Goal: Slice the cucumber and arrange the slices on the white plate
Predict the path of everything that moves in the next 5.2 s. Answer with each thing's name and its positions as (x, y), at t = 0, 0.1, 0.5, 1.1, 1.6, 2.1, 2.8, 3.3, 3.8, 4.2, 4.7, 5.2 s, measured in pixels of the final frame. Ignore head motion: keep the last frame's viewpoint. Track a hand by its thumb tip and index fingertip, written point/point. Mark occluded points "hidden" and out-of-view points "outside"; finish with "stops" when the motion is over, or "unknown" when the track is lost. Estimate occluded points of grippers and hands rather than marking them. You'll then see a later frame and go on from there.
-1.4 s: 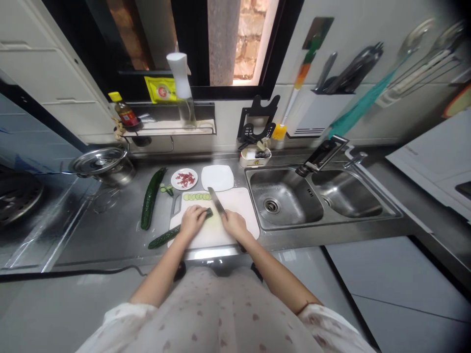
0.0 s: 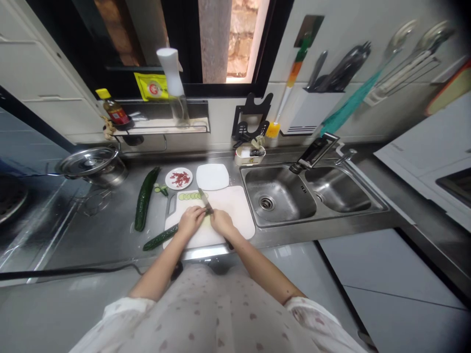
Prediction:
kitchen knife with black handle: (210, 210) (210, 210) (213, 215) (211, 214) (212, 216) (209, 211) (210, 214) (213, 219) stops
right hand: (213, 215)/(212, 215) (213, 214)/(211, 215) (217, 222)/(216, 222) (215, 219)/(213, 219) (217, 223)/(216, 223) (213, 217)/(211, 216) (215, 221)/(213, 221) (219, 227)/(217, 227) (218, 227)/(215, 226) (218, 226)/(215, 225) (220, 229)/(217, 229) (217, 225)/(215, 225)

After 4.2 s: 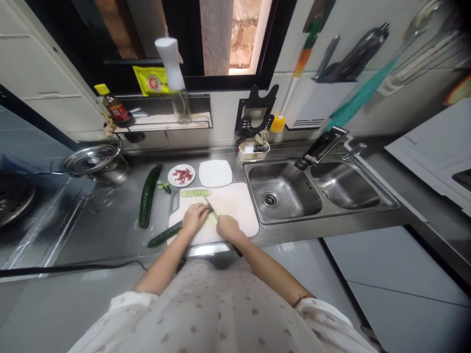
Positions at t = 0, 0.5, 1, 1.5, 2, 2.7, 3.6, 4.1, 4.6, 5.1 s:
kitchen knife with black handle: (216, 215) (217, 218) (215, 215) (219, 222) (215, 214) (217, 218) (215, 214) (219, 220) (222, 226) (228, 226)
right hand: (221, 223)/(219, 223) (223, 227)/(221, 226) (221, 223)/(219, 222) (225, 231)/(224, 231) (220, 222)/(219, 222) (223, 227)/(221, 227) (220, 222)/(218, 221) unknown

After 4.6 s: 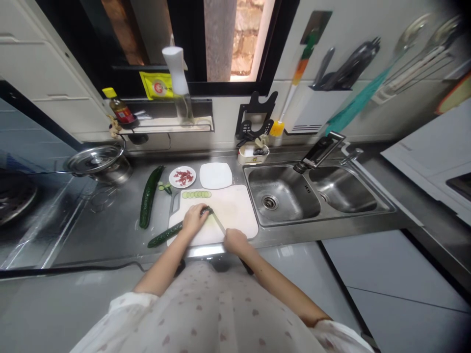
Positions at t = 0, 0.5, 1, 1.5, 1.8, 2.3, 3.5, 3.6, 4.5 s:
kitchen knife with black handle: (222, 227) (228, 228) (234, 220) (238, 221) (237, 222) (240, 222) (241, 220) (240, 219) (235, 213)
cucumber with cut end: (177, 228) (176, 228) (175, 230) (178, 227) (178, 227) (178, 227) (178, 227) (178, 227) (171, 220)
round cucumber slice: hidden (216, 212) (219, 211) (220, 212) (220, 209) (209, 196) stops
left hand: (207, 211)/(207, 207) (207, 211)/(206, 206) (206, 206)/(205, 202) (219, 212)/(219, 209) (217, 207)/(216, 206) (207, 196)/(208, 195) (205, 191)/(206, 191) (200, 189)/(201, 188) (181, 218)/(179, 207)
right hand: (229, 237)/(226, 237) (235, 236)/(234, 238) (243, 226)/(240, 218) (245, 225)/(242, 216) (245, 228)/(243, 217) (248, 229)/(245, 218) (248, 227)/(246, 217) (249, 227)/(246, 216) (242, 219)/(241, 216)

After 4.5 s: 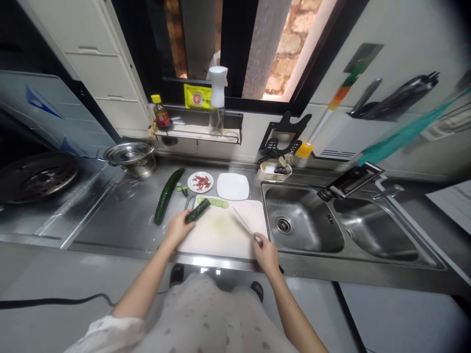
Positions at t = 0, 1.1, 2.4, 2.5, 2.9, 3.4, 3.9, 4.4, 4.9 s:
kitchen knife with black handle: (248, 229) (247, 228) (254, 230) (253, 229) (237, 235) (230, 237) (229, 236) (228, 235) (225, 231)
cucumber with cut end: (184, 223) (168, 219) (169, 223) stops
round cucumber slice: (225, 205) (225, 205) (226, 206) (224, 208) (212, 218) stops
left hand: (193, 222)/(192, 211) (177, 213)/(171, 204) (222, 205)/(224, 203) (219, 206)/(221, 205) (207, 216)/(208, 212) stops
right hand: (255, 238)/(253, 235) (253, 236)/(251, 233) (257, 238)/(254, 237) (256, 238)/(253, 239) (243, 242)/(243, 245) (237, 244)/(237, 246) (239, 245)/(236, 244) (238, 243)/(235, 243) (235, 237)/(232, 238)

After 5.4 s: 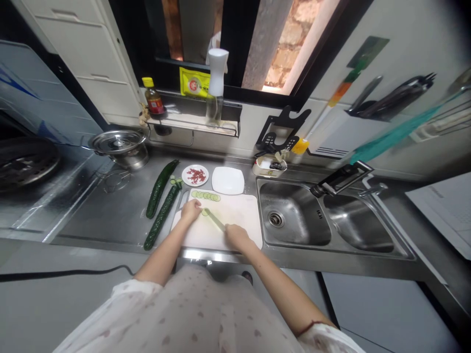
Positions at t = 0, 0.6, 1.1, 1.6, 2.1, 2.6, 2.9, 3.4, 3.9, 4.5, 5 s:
kitchen knife with black handle: (221, 225) (220, 224) (219, 222) (220, 222) (219, 222) (226, 227) (237, 225) stops
round cucumber slice: (206, 212) (206, 212) (206, 211) (206, 212) (206, 212) (206, 212) (206, 211) (199, 205) (195, 202) stops
left hand: (200, 209)/(200, 206) (200, 209)/(200, 206) (201, 208)/(200, 205) (200, 209)/(200, 205) (200, 209)/(200, 206) (201, 209)/(202, 206) (204, 212)/(204, 209) (196, 204)/(196, 204) (190, 202)/(192, 200) (213, 200)/(214, 196) (215, 198)/(218, 196)
right hand: (230, 232)/(227, 233) (229, 229)/(226, 231) (229, 228)/(226, 230) (230, 227)/(227, 229) (229, 228)/(226, 230) (232, 234)/(232, 237) (241, 233)/(240, 236) stops

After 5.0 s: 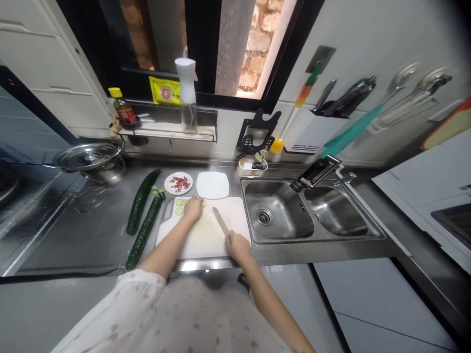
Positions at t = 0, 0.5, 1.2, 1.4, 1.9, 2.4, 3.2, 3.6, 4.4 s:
kitchen knife with black handle: (224, 227) (224, 226) (217, 231) (214, 235) (212, 237) (211, 236) (208, 231) (206, 230) (205, 229)
round cucumber slice: (204, 204) (204, 207) (194, 220) stops
left hand: (201, 204)/(203, 201) (200, 206)/(201, 207) (190, 220)/(189, 219) (189, 220)/(188, 218) stops
right hand: (229, 236)/(230, 238) (230, 235)/(230, 237) (225, 238)/(225, 238) (222, 242)/(222, 241) (221, 244)/(220, 243) (221, 245)/(218, 242) (220, 239)/(216, 238) (216, 236)/(213, 235) (215, 235)/(212, 234)

